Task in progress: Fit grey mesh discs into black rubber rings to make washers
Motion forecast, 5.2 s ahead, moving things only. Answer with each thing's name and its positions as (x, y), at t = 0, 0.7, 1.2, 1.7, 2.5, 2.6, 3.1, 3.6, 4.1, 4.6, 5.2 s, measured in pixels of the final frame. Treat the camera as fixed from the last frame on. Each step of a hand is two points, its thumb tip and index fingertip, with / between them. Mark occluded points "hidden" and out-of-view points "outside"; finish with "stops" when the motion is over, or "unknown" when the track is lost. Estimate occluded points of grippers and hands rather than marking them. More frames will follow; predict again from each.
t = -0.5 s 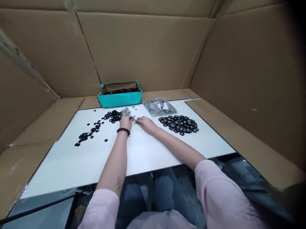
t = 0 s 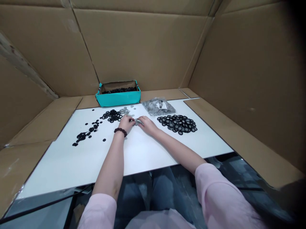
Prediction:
black rubber ring: (132, 120) (131, 117) (128, 116) (127, 117) (125, 117) (125, 117) (132, 117) (140, 119) stops
left hand: (134, 122)/(135, 121) (132, 118)/(133, 117) (125, 117)/(131, 114) (128, 121)/(134, 122) (124, 117)/(129, 115) (123, 117)/(129, 115) (132, 117)/(132, 115) (139, 120)/(140, 119) (140, 121)/(138, 122) (139, 120)/(139, 121) (138, 118)/(139, 118)
right hand: (139, 124)/(136, 121) (140, 122)/(140, 123) (140, 122)/(141, 121) (140, 122)/(140, 121) (137, 123)/(137, 120) (137, 123)/(136, 121) (140, 117)/(140, 117) (139, 123)/(140, 120) (140, 121)/(141, 122) (142, 120)/(142, 122) (141, 119)/(142, 120)

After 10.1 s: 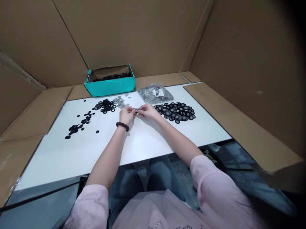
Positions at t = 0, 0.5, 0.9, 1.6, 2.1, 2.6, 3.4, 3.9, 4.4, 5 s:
black rubber ring: (137, 111) (136, 107) (134, 108) (139, 110) (197, 114) hidden hidden hidden hidden hidden
grey mesh disc: (137, 111) (136, 107) (134, 108) (139, 110) (197, 114) hidden hidden hidden hidden hidden
black rubber ring: hidden hidden hidden hidden hidden hidden (122, 105) (129, 107) (136, 111) (135, 112)
grey mesh disc: hidden hidden hidden hidden hidden hidden (133, 110) (139, 108) (136, 112) (135, 113)
left hand: (135, 110)/(136, 111) (137, 108)/(135, 109) (134, 108)/(134, 109) (138, 111)/(137, 113) (109, 110)/(109, 107) (106, 111)/(107, 107) (124, 108)/(126, 103) (134, 110)/(131, 105) (136, 115)/(136, 112) (134, 114)/(135, 110)
right hand: (137, 112)/(139, 114) (137, 108)/(137, 105) (136, 109)/(135, 106) (140, 107)/(137, 109) (200, 112)/(196, 113) (158, 109)/(155, 109) (137, 111)/(134, 111) (138, 109)/(139, 109) (133, 113)/(135, 112) (132, 114)/(138, 115)

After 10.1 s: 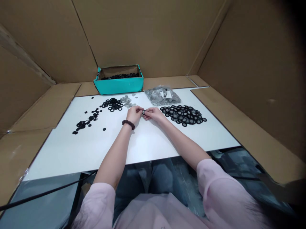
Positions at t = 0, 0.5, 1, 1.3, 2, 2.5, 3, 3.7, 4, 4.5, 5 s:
black rubber ring: (143, 112) (144, 114) (145, 111) (145, 112) (144, 109) (144, 110) (143, 109) (143, 110) (144, 112) (144, 114) (166, 95)
grey mesh disc: (143, 112) (144, 114) (145, 111) (145, 112) (144, 109) (144, 110) (143, 109) (143, 110) (144, 112) (144, 114) (166, 95)
right hand: (142, 113)/(144, 113) (143, 115)/(146, 115) (143, 112)/(146, 113) (142, 113)/(145, 112) (143, 109)/(146, 108) (145, 109)/(144, 108) (144, 110)/(143, 107) (145, 111)/(142, 108) (146, 110)/(143, 110) (145, 112)/(143, 112) (163, 100)/(160, 101)

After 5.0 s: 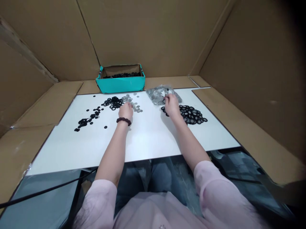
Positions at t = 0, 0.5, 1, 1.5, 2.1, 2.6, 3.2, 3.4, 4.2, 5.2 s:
black rubber ring: hidden (118, 105) (123, 103) (129, 101) (138, 107) (138, 105) (138, 107) (138, 108) (139, 110) (138, 111)
grey mesh disc: hidden hidden hidden (135, 105) (142, 102) (145, 105) (138, 109) stops
left hand: (131, 107)/(133, 108) (118, 107)/(121, 105) (124, 103)/(127, 101) (127, 104)/(130, 102) (136, 105)/(137, 105) (137, 107)/(136, 103) (135, 108)/(139, 106) (135, 108)/(139, 106) (139, 112)/(138, 110) (137, 111)/(137, 114)
right hand: (164, 99)/(161, 101) (157, 104)/(154, 105) (138, 110)/(137, 108) (137, 105)/(134, 106) (142, 101)/(142, 102) (144, 104)/(145, 105) (136, 110)/(138, 107) (136, 111)/(138, 109) (137, 112)/(139, 114) (137, 115)/(139, 115)

